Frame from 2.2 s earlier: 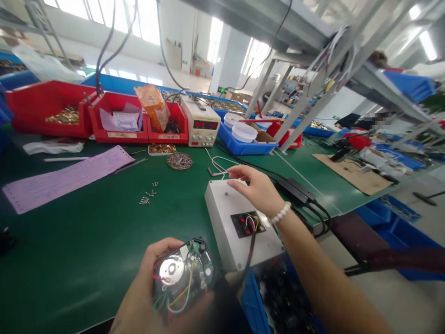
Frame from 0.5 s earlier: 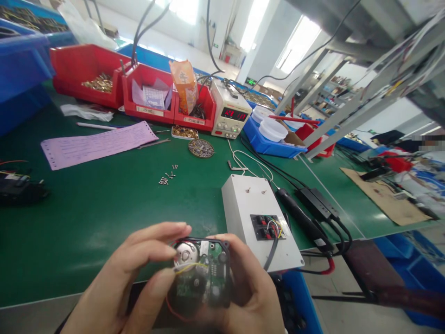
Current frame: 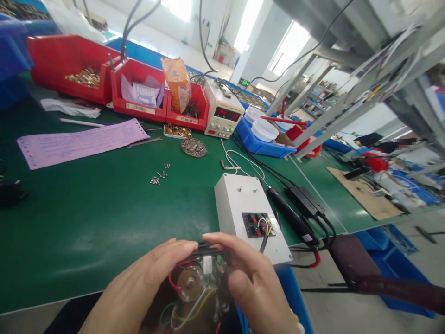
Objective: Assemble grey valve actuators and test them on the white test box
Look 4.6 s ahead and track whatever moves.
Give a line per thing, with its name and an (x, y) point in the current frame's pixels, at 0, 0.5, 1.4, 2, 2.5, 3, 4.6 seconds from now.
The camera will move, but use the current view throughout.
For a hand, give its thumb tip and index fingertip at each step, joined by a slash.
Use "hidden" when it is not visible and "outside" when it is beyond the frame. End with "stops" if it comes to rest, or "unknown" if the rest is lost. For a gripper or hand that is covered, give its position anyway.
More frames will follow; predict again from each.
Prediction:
dark grey valve actuator with exposed wiring: (197, 288) (200, 294) (175, 250) (182, 252) (188, 253) (191, 255) (189, 267)
left hand: (190, 310)/(189, 250) (188, 314)/(193, 261) (168, 231)/(187, 236) unknown
right hand: (235, 281)/(206, 240) (212, 265)/(200, 252) (240, 179)/(240, 188) (242, 173)/(241, 188) (242, 176)/(239, 185) (241, 180)/(238, 186) (236, 185)/(237, 186)

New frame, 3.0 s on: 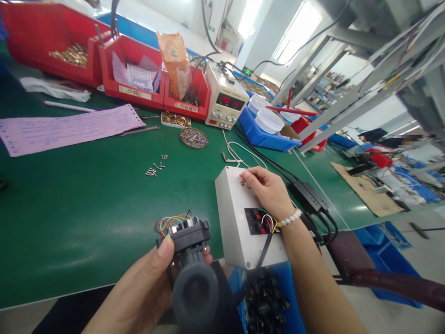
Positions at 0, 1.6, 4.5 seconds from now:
dark grey valve actuator with exposed wiring: (188, 255) (186, 268) hidden
left hand: (172, 232)/(203, 244) (182, 245)/(196, 239) unknown

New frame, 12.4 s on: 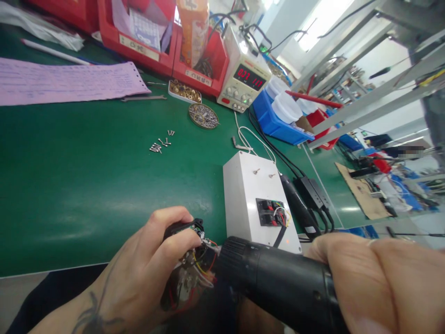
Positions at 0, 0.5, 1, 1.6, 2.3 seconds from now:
dark grey valve actuator with exposed wiring: (185, 263) (182, 263) (175, 260) (173, 258) (184, 264)
left hand: (186, 259)/(197, 236) (189, 258)/(194, 236) (188, 254)/(186, 232) (185, 251)/(185, 230) (190, 253)/(190, 232)

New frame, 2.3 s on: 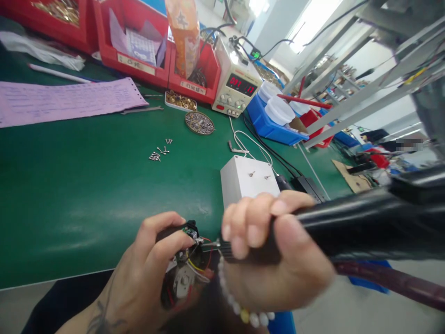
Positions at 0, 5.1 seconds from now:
black electric screwdriver: (334, 230) (328, 275)

